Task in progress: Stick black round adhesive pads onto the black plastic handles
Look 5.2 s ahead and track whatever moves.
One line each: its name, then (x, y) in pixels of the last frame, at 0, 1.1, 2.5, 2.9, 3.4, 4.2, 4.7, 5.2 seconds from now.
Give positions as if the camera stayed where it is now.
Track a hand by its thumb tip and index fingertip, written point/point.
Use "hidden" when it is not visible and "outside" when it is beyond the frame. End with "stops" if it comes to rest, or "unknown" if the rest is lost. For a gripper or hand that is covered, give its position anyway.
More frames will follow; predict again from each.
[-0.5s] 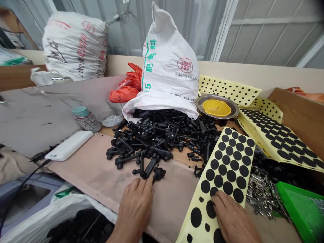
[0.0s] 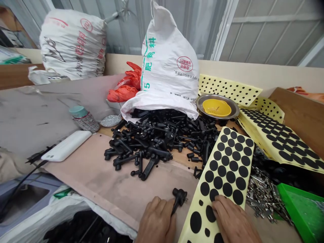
black plastic crank handle: (177, 201) (190, 218) (195, 218) (195, 220) (191, 222) (193, 220) (191, 221) (190, 223)
black round adhesive pad: (211, 213) (219, 230) (205, 226) (204, 228) (200, 230) (199, 229) stops
left hand: (170, 212)/(176, 205) (200, 230)/(203, 214) (192, 224)/(199, 210) (195, 225)/(204, 229) (195, 235)/(204, 232) (193, 226)/(202, 226) (193, 231)/(199, 234) (190, 234)/(198, 238)
right hand: (222, 214)/(210, 206) (233, 234)/(232, 238) (215, 229)/(215, 232) (215, 231)/(216, 236) (208, 229)/(213, 235) (207, 230)/outside (205, 230)/outside (206, 226)/(209, 240)

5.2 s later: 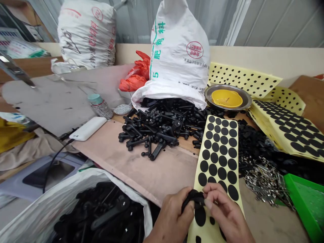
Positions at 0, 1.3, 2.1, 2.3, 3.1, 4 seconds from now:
black plastic crank handle: (193, 199) (194, 204) (196, 201) (197, 201) (195, 207) (197, 208)
black round adhesive pad: (199, 199) (198, 203) (201, 201) (202, 202) (200, 209) (201, 208)
left hand: (192, 203)/(199, 207) (191, 206)/(195, 214) (195, 207)/(201, 199) (195, 208)/(200, 199) (192, 210)/(197, 216) (193, 210)/(195, 213)
right hand: (207, 197)/(209, 209) (206, 201)/(210, 213) (210, 208)/(206, 215) (210, 208)/(207, 218) (206, 208)/(209, 224) (207, 205)/(203, 214)

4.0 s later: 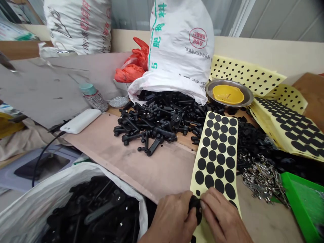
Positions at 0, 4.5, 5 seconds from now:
black plastic crank handle: (194, 205) (198, 203) (201, 206)
left hand: (189, 207)/(192, 210) (197, 190)/(196, 194) (201, 198)/(200, 199)

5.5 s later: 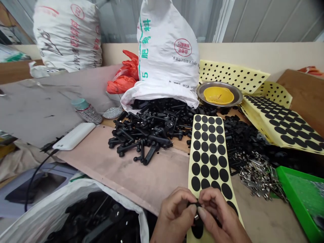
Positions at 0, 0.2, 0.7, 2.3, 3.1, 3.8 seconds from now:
black plastic crank handle: (197, 215) (204, 223) (206, 220) (192, 215) (188, 202) (190, 199)
black round adhesive pad: (195, 213) (196, 212) (200, 209) (203, 214) (198, 204) (198, 199)
left hand: (199, 207)/(196, 208) (200, 206)/(194, 207) (196, 200)/(198, 202) (200, 222)/(210, 215) (195, 204)/(196, 196) (183, 205)/(189, 192)
right hand: (201, 205)/(201, 208) (202, 203)/(201, 212) (206, 199)/(202, 207) (207, 204)/(198, 206) (203, 202)/(193, 195) (205, 198)/(196, 189)

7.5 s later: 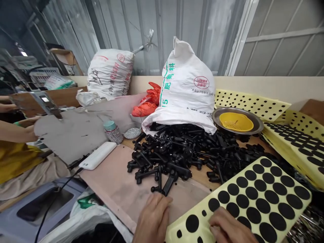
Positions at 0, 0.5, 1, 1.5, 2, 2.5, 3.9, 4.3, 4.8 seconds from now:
yellow sheet of black round pads: hidden (241, 210) (238, 211) (237, 212) (234, 213) (242, 218) stops
black plastic crank handle: (169, 184) (166, 179) (175, 220) (177, 215) (173, 216) (180, 223) (196, 233) stops
black plastic crank handle: (179, 170) (179, 169) (175, 194) stops
black round adhesive pad: (192, 223) (192, 223) (192, 223) (191, 225) (189, 226) (204, 230) (203, 235) stops
left hand: (166, 205)/(174, 204) (167, 186)/(174, 172) (174, 223)/(179, 209) outside/(187, 213) (171, 223)/(172, 198) (174, 234)/(185, 221) (197, 237)/(202, 229) (195, 239)/(199, 221) (198, 237)/(198, 221)

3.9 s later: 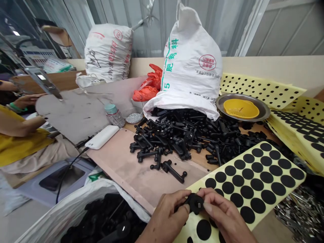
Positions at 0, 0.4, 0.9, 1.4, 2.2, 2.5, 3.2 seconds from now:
yellow sheet of black round pads: (238, 186) (238, 186) (238, 186) (238, 186) (238, 186) (238, 186) (233, 196)
black plastic crank handle: (191, 202) (192, 203) (191, 203) (192, 205) (191, 223) (188, 224) hidden
black round adhesive pad: (197, 204) (197, 204) (196, 204) (196, 205) (194, 217) (192, 220) hidden
left hand: (191, 205)/(197, 200) (190, 207)/(195, 194) (193, 205)/(194, 194) (198, 208)/(198, 199) (194, 212)/(196, 208) (198, 228)/(196, 212) (159, 212)/(164, 200)
right hand: (205, 202)/(207, 211) (205, 202)/(207, 212) (203, 200)/(206, 212) (203, 202)/(206, 213) (198, 205)/(207, 226) (201, 205)/(210, 230) (213, 232)/(208, 238)

